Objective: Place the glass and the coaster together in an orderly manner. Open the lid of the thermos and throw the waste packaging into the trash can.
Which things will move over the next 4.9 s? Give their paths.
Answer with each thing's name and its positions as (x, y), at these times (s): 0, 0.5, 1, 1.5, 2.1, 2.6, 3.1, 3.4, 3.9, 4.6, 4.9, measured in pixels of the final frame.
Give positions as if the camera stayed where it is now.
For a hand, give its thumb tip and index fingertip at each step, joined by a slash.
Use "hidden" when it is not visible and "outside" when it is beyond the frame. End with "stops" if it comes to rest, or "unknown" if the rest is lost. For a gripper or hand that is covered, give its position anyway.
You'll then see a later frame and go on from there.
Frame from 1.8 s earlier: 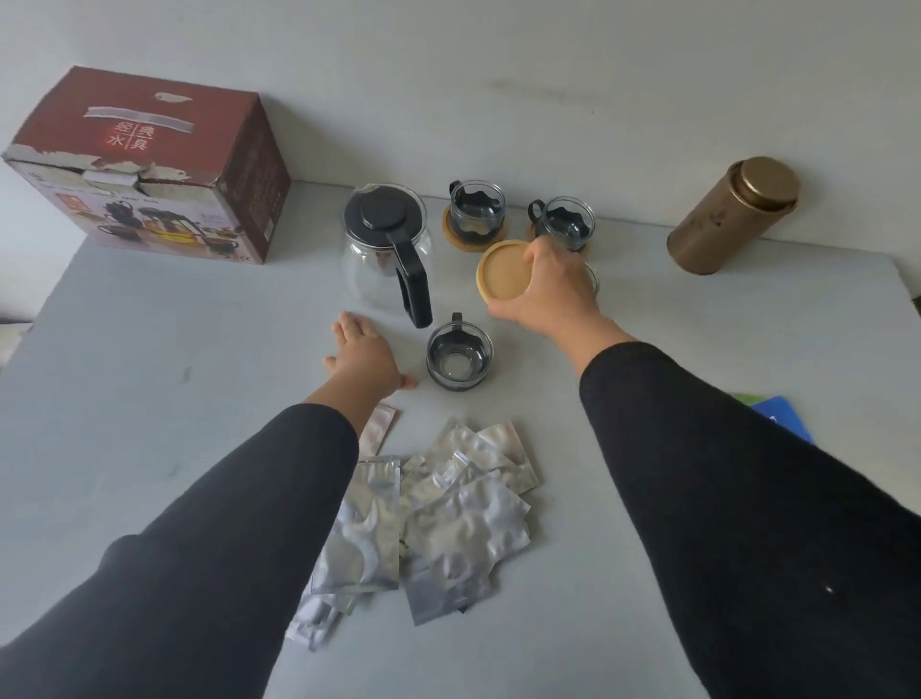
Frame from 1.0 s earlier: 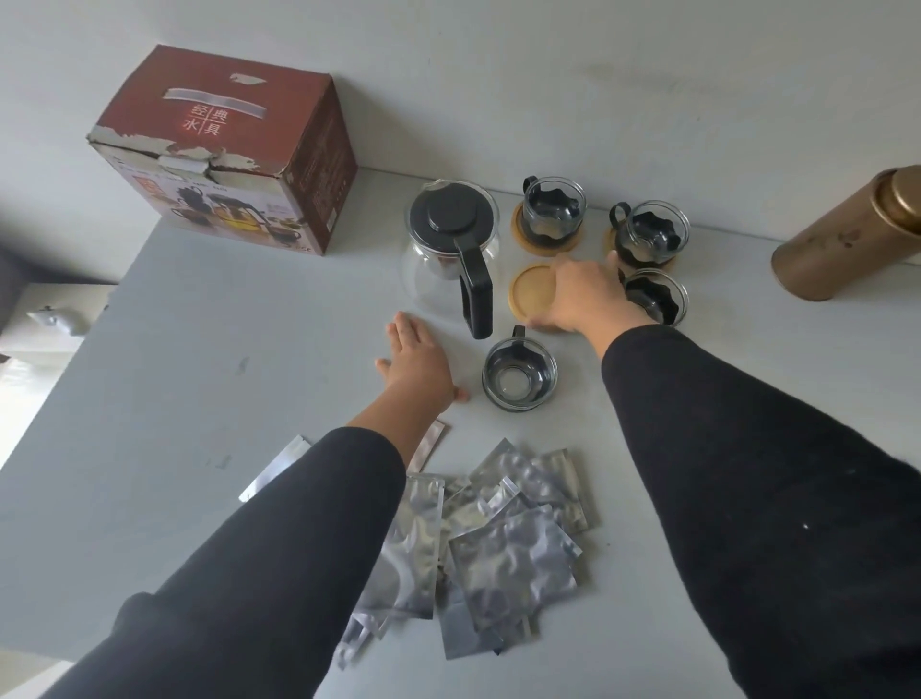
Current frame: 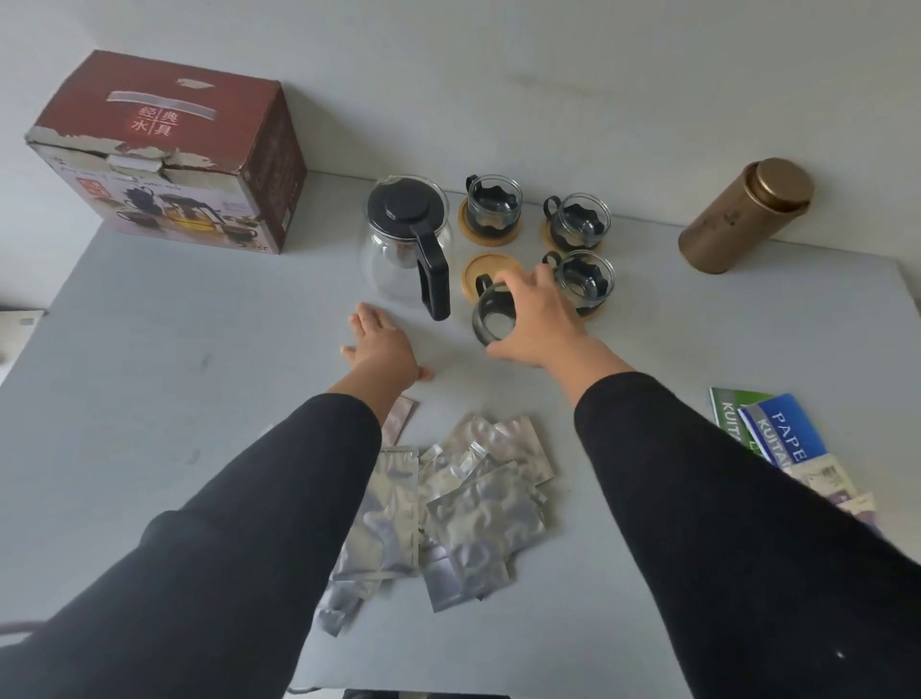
glass cup with black handle: (502, 316) (501, 262) (490, 267) stops
glass teapot with black lid: (407, 242) (407, 242) (407, 242) (407, 242) (405, 239) (389, 218) stops
left hand: (426, 377)/(367, 308) (426, 375)/(368, 306) (426, 374)/(368, 304) (419, 359)/(367, 309) (350, 256)/(366, 285) (337, 244)/(358, 268) (341, 244)/(358, 263) (344, 250)/(357, 268) (364, 274)/(367, 295) (724, 283)/(691, 258) (756, 259)/(713, 215)
right hand: (490, 349)/(498, 284) (509, 279)/(490, 223) (494, 287)/(480, 234) (475, 238)/(473, 211) (424, 268)/(450, 266) (422, 242)/(437, 244) (422, 230)/(438, 229) (424, 230)/(446, 219) (455, 249)/(485, 230) (800, 210)/(811, 196) (798, 178)/(819, 164)

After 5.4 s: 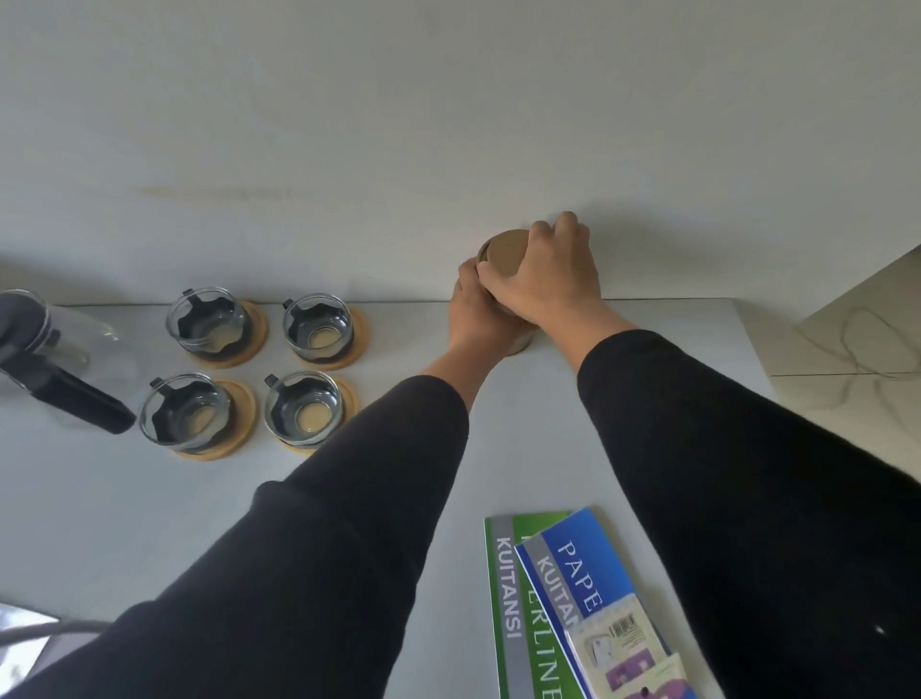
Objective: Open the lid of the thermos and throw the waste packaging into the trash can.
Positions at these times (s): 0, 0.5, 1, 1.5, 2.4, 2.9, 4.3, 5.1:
bronze thermos lid: (509, 254) (509, 255) (510, 231) (508, 388) (493, 415) (499, 425) stops
bunch of silver foil packets: (26, 641) (26, 641) (26, 641) (26, 641) (26, 641) (26, 641) (169, 636) (134, 666)
left hand: (554, 300)/(485, 262) (544, 317)/(487, 269) (545, 314)/(483, 268) (444, 416)/(440, 371) (376, 473)/(394, 411) outside outside outside
right hand: (482, 257)/(536, 232) (481, 255)/(532, 225) (485, 230)/(538, 213) (483, 396)/(536, 365) (427, 441)/(473, 414) outside/(124, 698) outside outside

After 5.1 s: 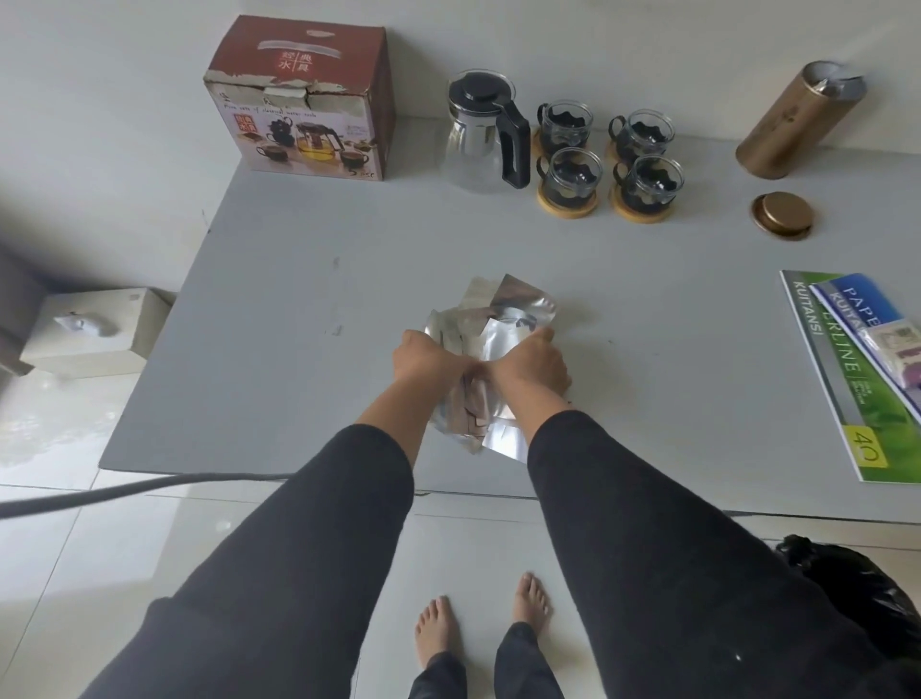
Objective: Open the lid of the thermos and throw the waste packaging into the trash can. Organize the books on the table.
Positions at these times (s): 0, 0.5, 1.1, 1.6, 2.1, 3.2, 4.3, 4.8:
bunch of silver foil packets: (492, 368) (525, 363) (634, 379) (629, 394) outside (813, 614) stops
left hand: (483, 357)/(438, 356) (515, 364)/(515, 366) (518, 430)/(460, 394) (561, 433)/(591, 418) outside (860, 592)/(878, 600) outside (863, 354)/(809, 361)
right hand: (481, 358)/(537, 338) (519, 355)/(575, 351) (667, 383)/(695, 382) (664, 399)/(680, 399) outside (898, 654)/(916, 643) outside outside

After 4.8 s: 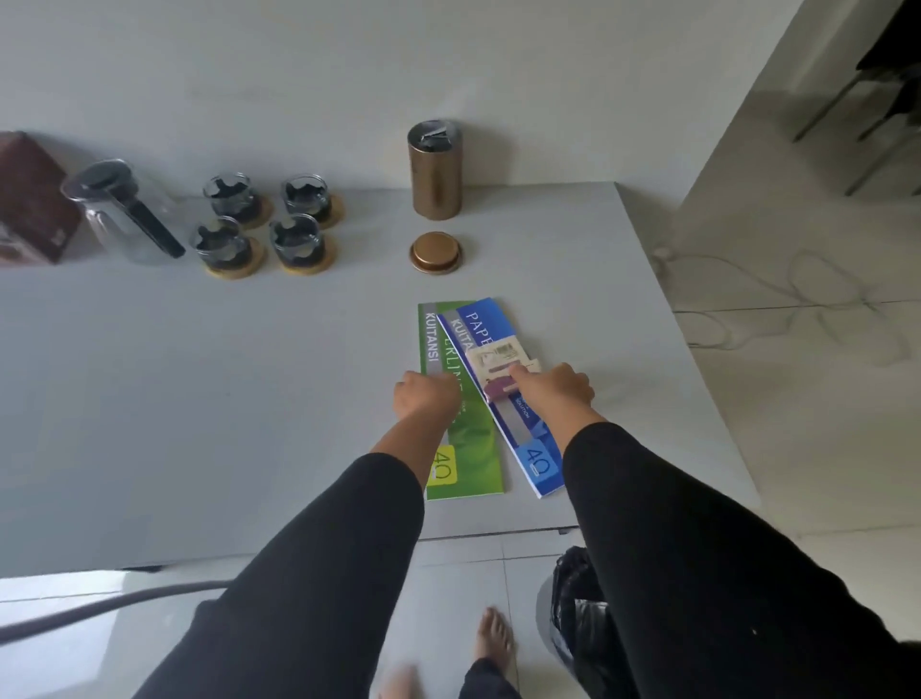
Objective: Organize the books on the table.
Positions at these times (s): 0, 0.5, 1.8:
stack of blue and green receipt books: (486, 396) (466, 397) (516, 251)
left hand: (439, 376)/(420, 387) (459, 375)/(442, 379) (494, 227)/(491, 238)
right hand: (516, 364)/(554, 376) (461, 377)/(491, 374) (504, 238)/(529, 245)

